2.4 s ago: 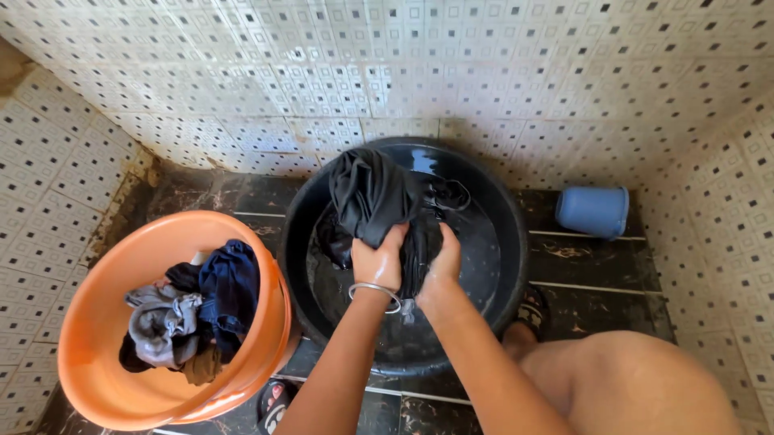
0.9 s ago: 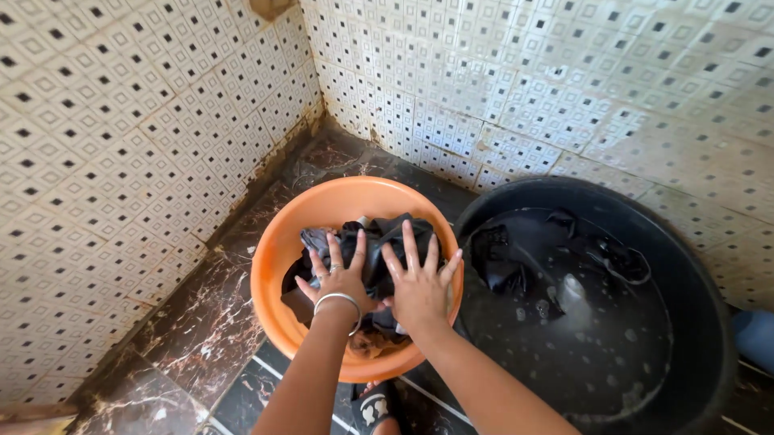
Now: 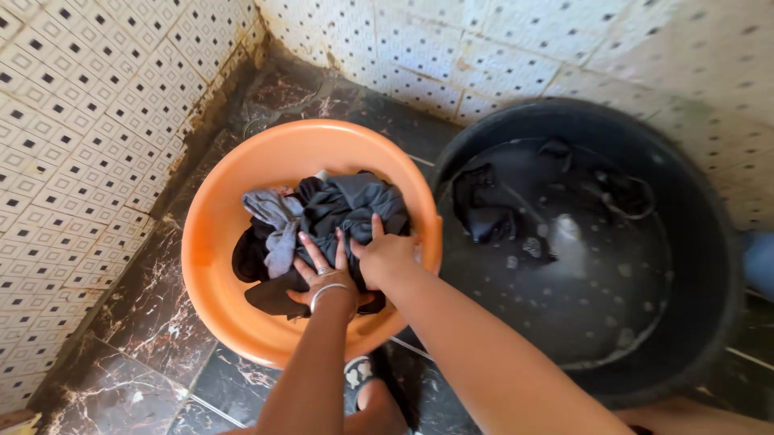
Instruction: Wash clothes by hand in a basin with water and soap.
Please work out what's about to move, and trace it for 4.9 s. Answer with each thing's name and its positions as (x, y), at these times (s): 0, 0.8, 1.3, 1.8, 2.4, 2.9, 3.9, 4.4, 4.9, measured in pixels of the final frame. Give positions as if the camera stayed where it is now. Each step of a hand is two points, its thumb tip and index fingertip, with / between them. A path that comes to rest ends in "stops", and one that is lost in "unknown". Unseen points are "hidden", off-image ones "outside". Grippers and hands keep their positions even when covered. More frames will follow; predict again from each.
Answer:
dark grey garment: (348, 217) (370, 252) stops
small white and blue patterned cloth: (566, 239) (566, 239) (538, 281) (506, 331) (553, 262) (572, 264) (621, 268) (628, 265) (580, 218)
left hand: (378, 294)/(338, 226) (535, 275)/(534, 255) (486, 319)/(489, 304) (485, 320)/(485, 304) (535, 283)/(533, 257) (487, 342)/(483, 330) (672, 305)/(647, 256) (713, 273)/(686, 264) (688, 213)/(651, 237)
right hand: (373, 286)/(354, 240) (551, 286)/(545, 276) (539, 312)/(528, 292) (507, 308)/(507, 311) (589, 269)/(593, 273) (509, 341)/(508, 338) (671, 256)/(632, 253) (701, 254)/(645, 266) (656, 210)/(620, 229)

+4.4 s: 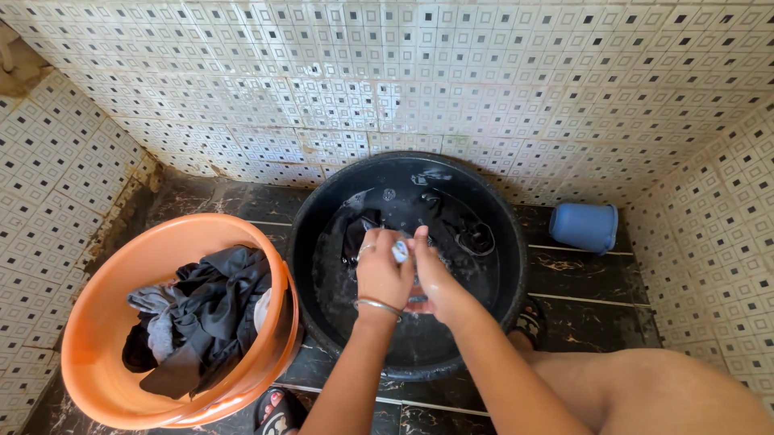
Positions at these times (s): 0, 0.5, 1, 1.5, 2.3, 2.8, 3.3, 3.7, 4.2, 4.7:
small white and blue patterned cloth: (400, 253) (363, 228) (381, 233) (388, 239) (362, 228) (139, 321) stops
black drawstring shorts: (433, 220) (433, 220) (433, 220) (433, 220) (433, 220) (433, 220) (433, 220) (433, 220) (400, 222) (395, 240)
left hand: (407, 241)/(397, 240) (378, 207)/(376, 229) (380, 220)/(390, 223) (386, 220)/(402, 220) (325, 243)/(319, 239) (176, 254)/(162, 247) (336, 249)/(338, 246) (398, 254)/(383, 225) (392, 320)/(388, 293) (366, 330)/(371, 311)
right hand: (420, 230)/(406, 249) (390, 209)/(375, 229) (370, 217)/(388, 232) (375, 226)/(394, 230) (375, 195)/(392, 210) (193, 242)/(204, 240) (344, 245)/(341, 246) (432, 243)/(429, 231) (426, 293)/(429, 282) (411, 327)/(417, 307)

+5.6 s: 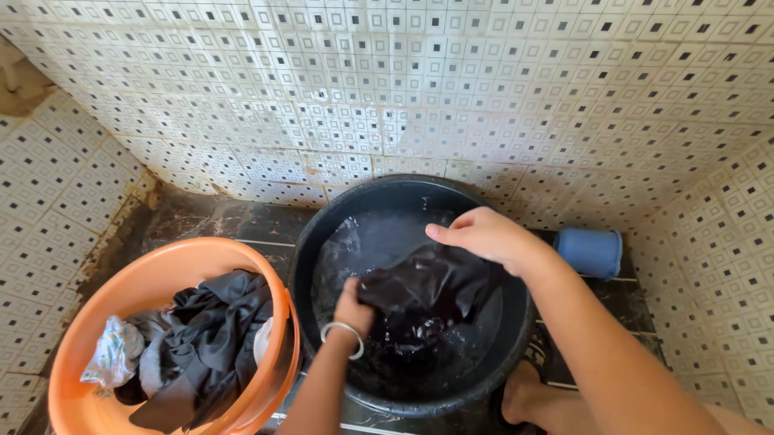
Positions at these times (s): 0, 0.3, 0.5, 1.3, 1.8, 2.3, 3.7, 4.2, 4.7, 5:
black drawstring shorts: (426, 290) (401, 269) (419, 257) (431, 296) (413, 299) (454, 262) (418, 265) (414, 279) (450, 258) (446, 220)
left hand: (373, 301)/(364, 280) (320, 228)/(318, 200) (341, 234)/(344, 209) (361, 338)/(365, 334) (359, 331)/(356, 321) (387, 284)/(378, 275) (368, 282)/(355, 255) (409, 236)/(413, 251) (398, 344)/(368, 260) (456, 320)/(410, 263)
right hand: (431, 242)/(447, 243) (447, 268)/(454, 231) (465, 246)/(476, 232) (387, 358)/(382, 342) (381, 310)/(387, 310) (486, 231)/(486, 232) (466, 205)/(469, 214) (414, 306)/(449, 235) (474, 220)/(467, 216) (482, 180)/(461, 175)

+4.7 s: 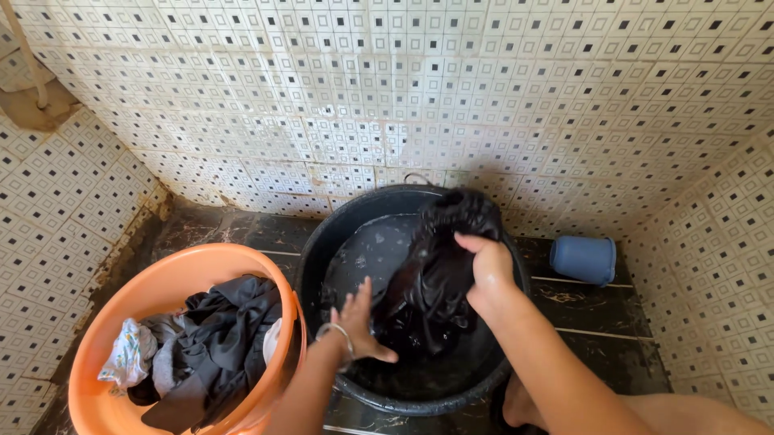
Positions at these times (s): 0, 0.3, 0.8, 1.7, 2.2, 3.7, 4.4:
black drawstring shorts: (438, 272) (434, 236) (401, 300) (393, 291) (383, 297) (384, 304) (401, 266)
left hand: (392, 358)/(362, 277) (449, 334)/(403, 279) (340, 270)/(344, 254) (371, 242)/(373, 227) (399, 238)/(398, 232) (415, 264)/(412, 256) (398, 308)/(363, 252)
right hand: (459, 236)/(452, 232) (461, 198)/(442, 195) (459, 298)/(474, 271) (394, 299)/(384, 294) (371, 291)/(363, 284) (364, 310)/(366, 289) (382, 268)/(407, 244)

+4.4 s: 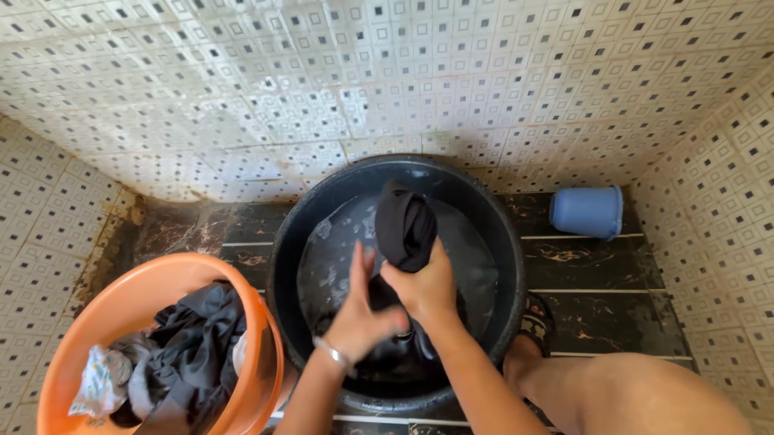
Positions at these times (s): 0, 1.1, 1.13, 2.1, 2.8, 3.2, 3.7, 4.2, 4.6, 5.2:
black drawstring shorts: (403, 260) (364, 239) (364, 234) (334, 254) (340, 268) (329, 260) (335, 249) (356, 262) (305, 251) (182, 330)
left hand: (405, 308)/(359, 246) (381, 277)/(376, 258) (383, 277)/(376, 260) (392, 320)/(386, 295) (358, 279)/(351, 258) (373, 282)/(355, 257) (377, 266)/(358, 255) (378, 258)/(369, 262) (283, 223)/(294, 240) (174, 347)/(143, 317)
right hand: (381, 266)/(407, 232) (347, 331)/(360, 293) (347, 323)/(363, 294) (337, 314)/(332, 270) (447, 273)/(383, 279) (397, 251)/(342, 262) (388, 248)/(371, 248) (405, 255)/(393, 259) (345, 232)/(332, 231) (77, 280)/(135, 273)

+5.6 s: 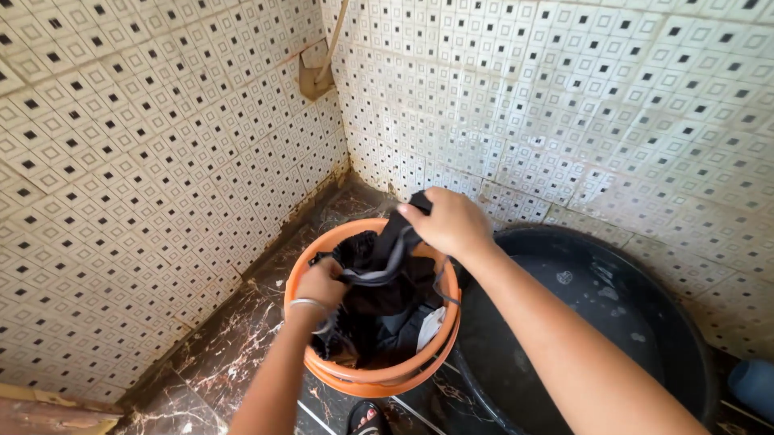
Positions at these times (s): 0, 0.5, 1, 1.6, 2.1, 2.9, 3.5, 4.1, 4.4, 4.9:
black drawstring shorts: (377, 275) (365, 290) (361, 297) (371, 297) (371, 297) (371, 297) (371, 297) (371, 297) (368, 268) (356, 280)
left hand: (352, 286)/(340, 276) (360, 336)/(356, 263) (367, 364)/(353, 345) (430, 313)/(424, 315) (530, 312)/(518, 286) (485, 410)/(477, 402) (515, 294)/(520, 282) (355, 226)/(343, 192) (378, 325)/(367, 250) (379, 330)/(360, 266)
right hand: (398, 207)/(423, 211) (390, 318)/(369, 269) (392, 323)/(390, 321) (435, 307)/(432, 292) (559, 311)/(564, 297) (478, 422)/(475, 425) (488, 330)/(484, 327) (399, 249)/(396, 216) (397, 319)/(372, 254) (385, 326)/(369, 264)

